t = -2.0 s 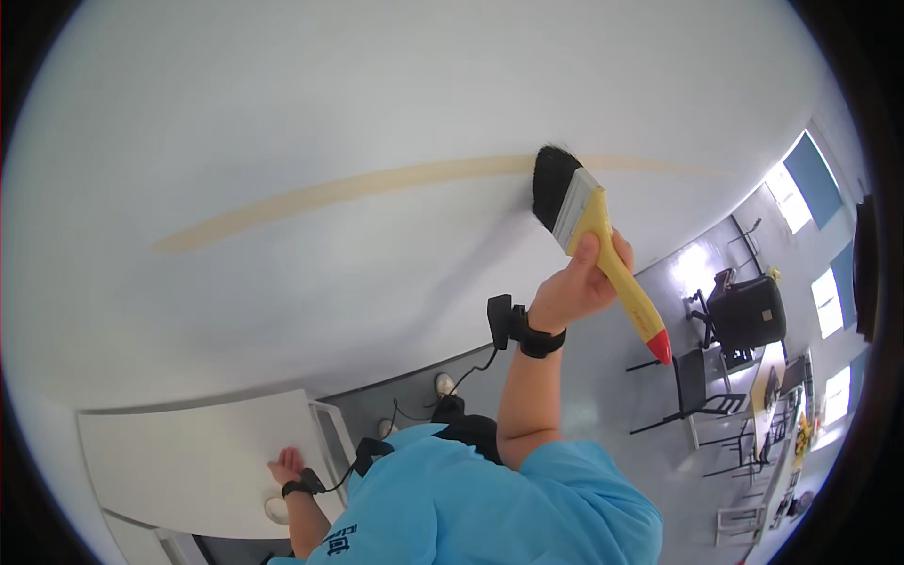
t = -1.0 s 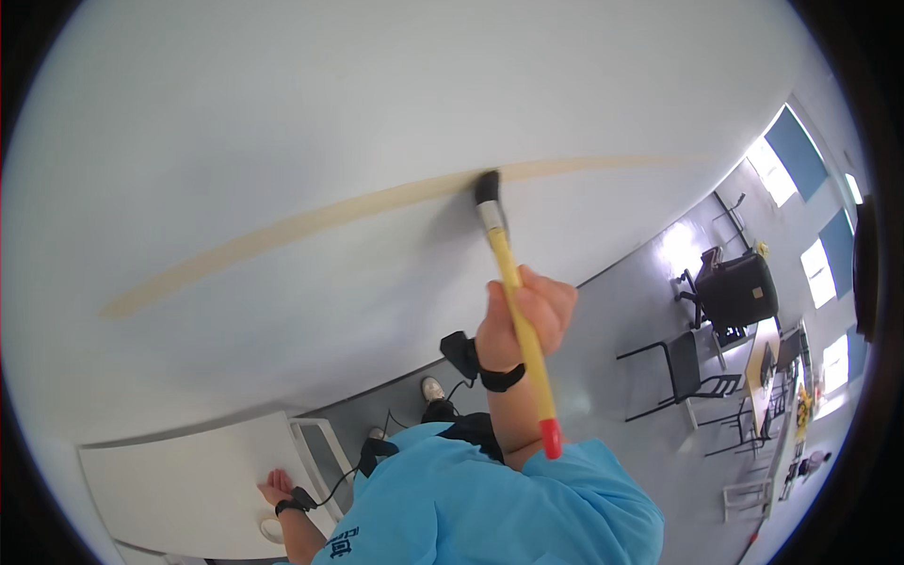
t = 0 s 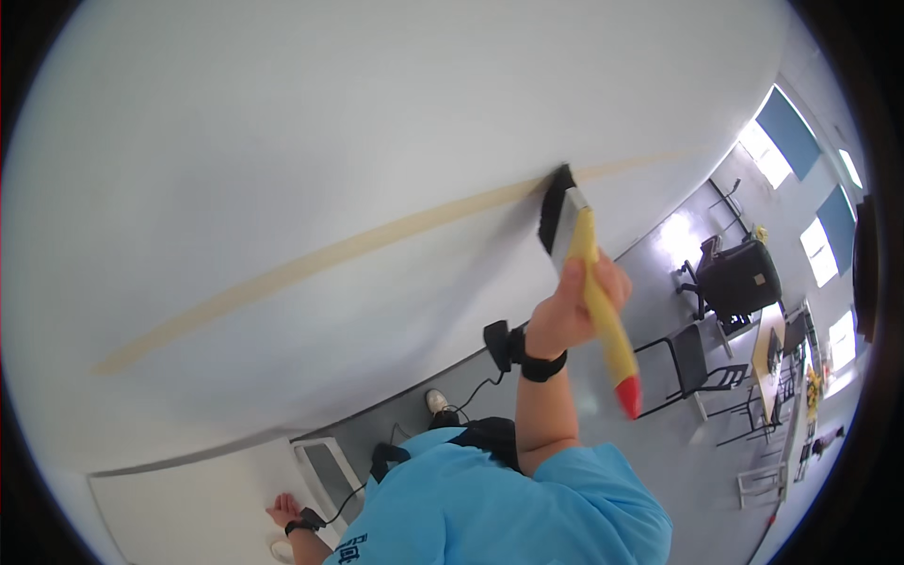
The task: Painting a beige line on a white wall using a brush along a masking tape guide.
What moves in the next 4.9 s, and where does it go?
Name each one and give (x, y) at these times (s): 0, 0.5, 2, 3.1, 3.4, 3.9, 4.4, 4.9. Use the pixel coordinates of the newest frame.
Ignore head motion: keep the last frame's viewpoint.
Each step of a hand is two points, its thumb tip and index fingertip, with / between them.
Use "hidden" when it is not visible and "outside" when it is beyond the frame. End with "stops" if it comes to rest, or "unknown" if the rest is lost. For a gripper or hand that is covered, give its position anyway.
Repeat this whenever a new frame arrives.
yellow-handled paintbrush with black bristles and red tip: (585, 257) (424, 352) (410, 215) (469, 227) (470, 229) (464, 232) (461, 239) (457, 243)
left hand: (261, 505)/(275, 492) (267, 507)/(284, 493) (217, 469)/(188, 465) (113, 330)/(85, 326) (110, 332)/(87, 329) (108, 328)/(84, 328) (97, 336)/(89, 334) (93, 335)/(86, 335)
right hand: (568, 256)/(588, 263) (411, 383)/(446, 369) (441, 217)/(442, 179) (488, 237)/(490, 212) (489, 242)/(491, 217) (486, 243)/(487, 218) (483, 249)/(484, 226) (476, 252)/(479, 230)

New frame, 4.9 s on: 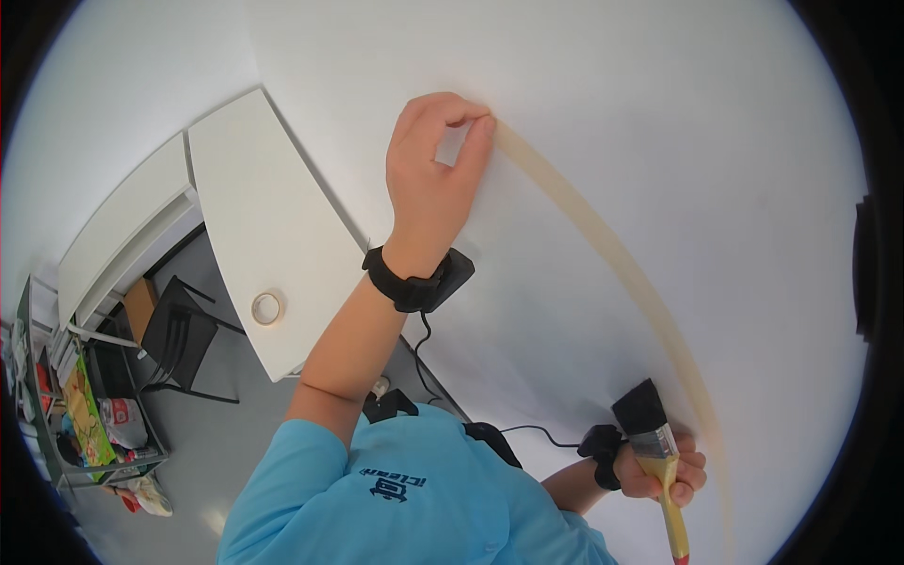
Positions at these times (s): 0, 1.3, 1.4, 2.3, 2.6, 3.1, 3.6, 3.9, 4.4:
yellow-handled paintbrush with black bristles and red tip: (661, 470) (640, 450) (599, 411) (409, 170) (375, 140) (383, 201) (452, 186) (361, 139) (315, 169)
left hand: (483, 121)/(481, 112) (505, 256)/(510, 231) (519, 343)/(536, 301) (358, 165)/(363, 128) (327, 135)/(332, 109) (310, 217)/(314, 172) (405, 173)/(414, 145) (319, 136)/(324, 116) (259, 186)/(265, 156)
right hand: (656, 487)/(673, 484) (640, 474)/(651, 458) (576, 413)/(608, 409) (635, 430)/(628, 434) (636, 434)/(633, 436) (636, 426)/(636, 427) (634, 423)/(631, 418) (629, 419)/(629, 415) (628, 409)/(626, 412)

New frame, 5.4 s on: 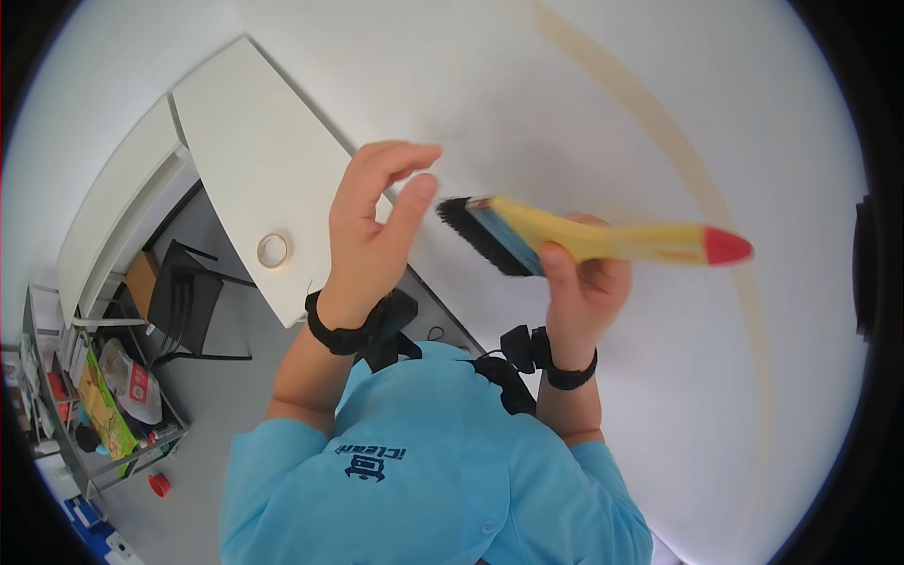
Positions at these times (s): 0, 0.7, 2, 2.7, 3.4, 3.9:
yellow-handled paintbrush with black bristles and red tip: (565, 237) (598, 245) (615, 259) (614, 267) (629, 223) (798, 138)
left hand: (441, 188)/(443, 159) (465, 272)/(468, 247) (452, 266)/(458, 256) (451, 222)/(451, 212) (352, 235)/(350, 221) (359, 250)/(359, 248)
right hand: (539, 244)/(564, 227) (588, 257)/(610, 239) (608, 272)/(624, 256) (598, 273)/(618, 266) (605, 223)/(633, 221) (785, 128)/(819, 145)

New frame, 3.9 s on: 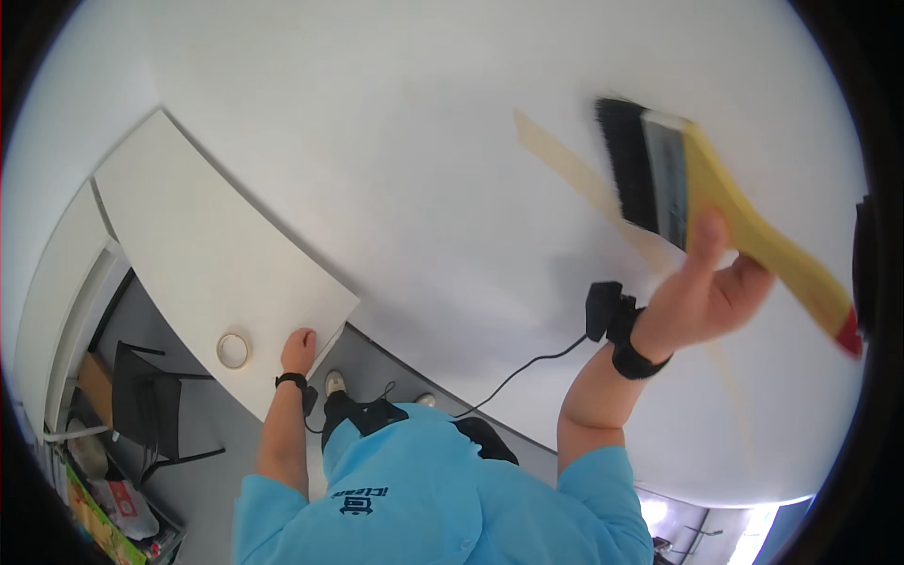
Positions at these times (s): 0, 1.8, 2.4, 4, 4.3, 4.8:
yellow-handled paintbrush with black bristles and red tip: (727, 209) (609, 251) (612, 236) (617, 236) (602, 225) (596, 243)
right hand: (717, 208)/(745, 206) (597, 256)/(600, 263) (593, 236)/(599, 238) (592, 238)/(613, 241) (584, 217)/(604, 220) (565, 241)/(595, 243)

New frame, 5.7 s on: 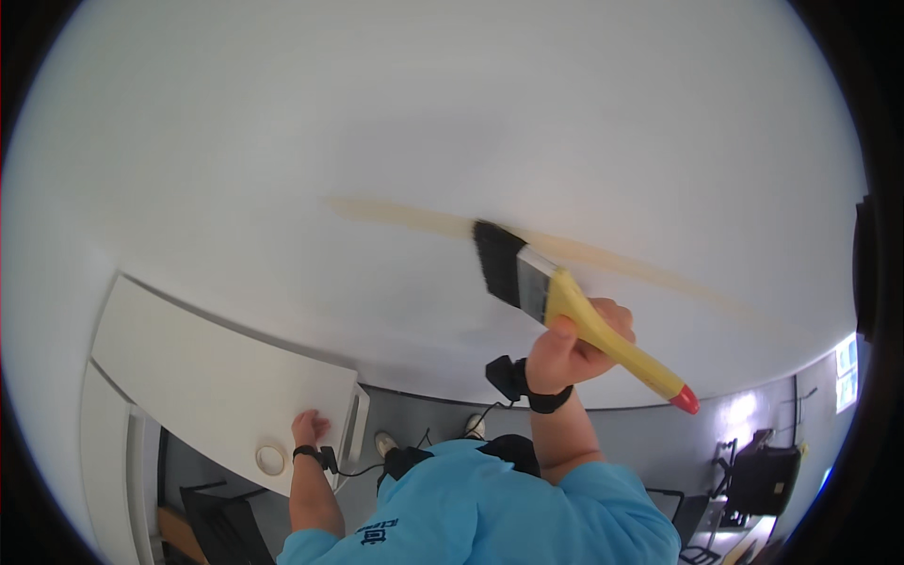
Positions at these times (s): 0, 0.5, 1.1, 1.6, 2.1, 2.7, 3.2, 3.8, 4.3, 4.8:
yellow-handled paintbrush with black bristles and red tip: (576, 307) (703, 366) (702, 384) (608, 343) (370, 305) (316, 329) (486, 315) (624, 340) (692, 345) (728, 348)
left hand: (312, 408)/(316, 408) (303, 407)/(307, 407) (305, 405)/(308, 405) (310, 405)/(312, 404) (313, 405)/(318, 406) (313, 404)/(317, 406) (312, 405)/(315, 406) (308, 397)/(312, 396) (395, 368)/(395, 367) (468, 351)/(459, 336)
right hand: (555, 322)/(574, 307) (702, 370)/(706, 367) (701, 372)/(698, 388) (590, 331)/(612, 345) (359, 303)/(350, 296) (305, 319)/(299, 316) (465, 315)/(494, 302) (609, 337)/(638, 324) (686, 342)/(703, 328) (724, 343)/(737, 333)

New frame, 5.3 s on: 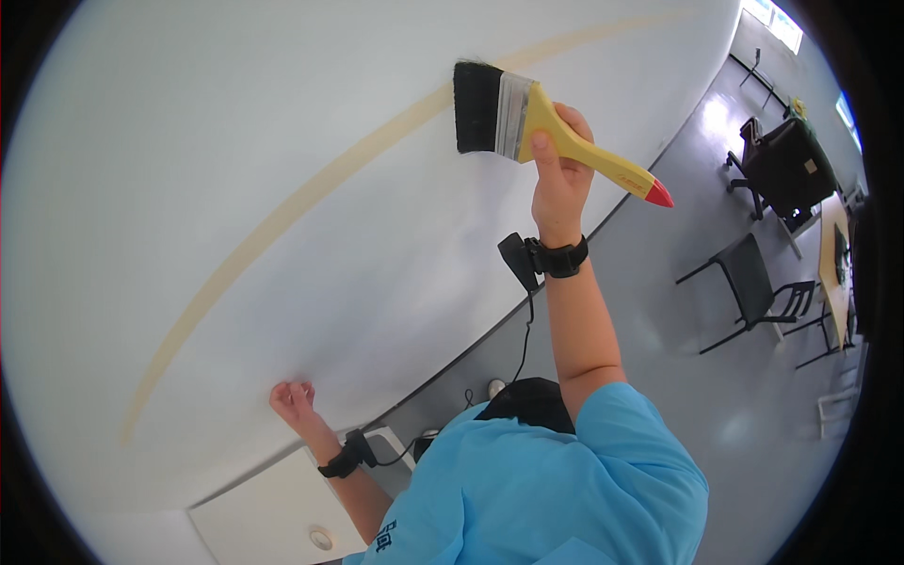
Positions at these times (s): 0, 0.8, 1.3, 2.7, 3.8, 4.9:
yellow-handled paintbrush with black bristles and red tip: (551, 130) (538, 146) (506, 164) (655, 62) (634, 74) (656, 72)
left hand: (293, 383)/(285, 380) (294, 383)/(287, 386) (305, 373)/(301, 372) (393, 287)/(377, 283) (391, 288)/(378, 292) (496, 185)/(481, 176)
right hand: (538, 130)/(552, 101) (527, 141)/(539, 124) (485, 175)/(491, 143) (651, 58)/(653, 47) (626, 71)/(631, 58) (646, 72)/(651, 60)

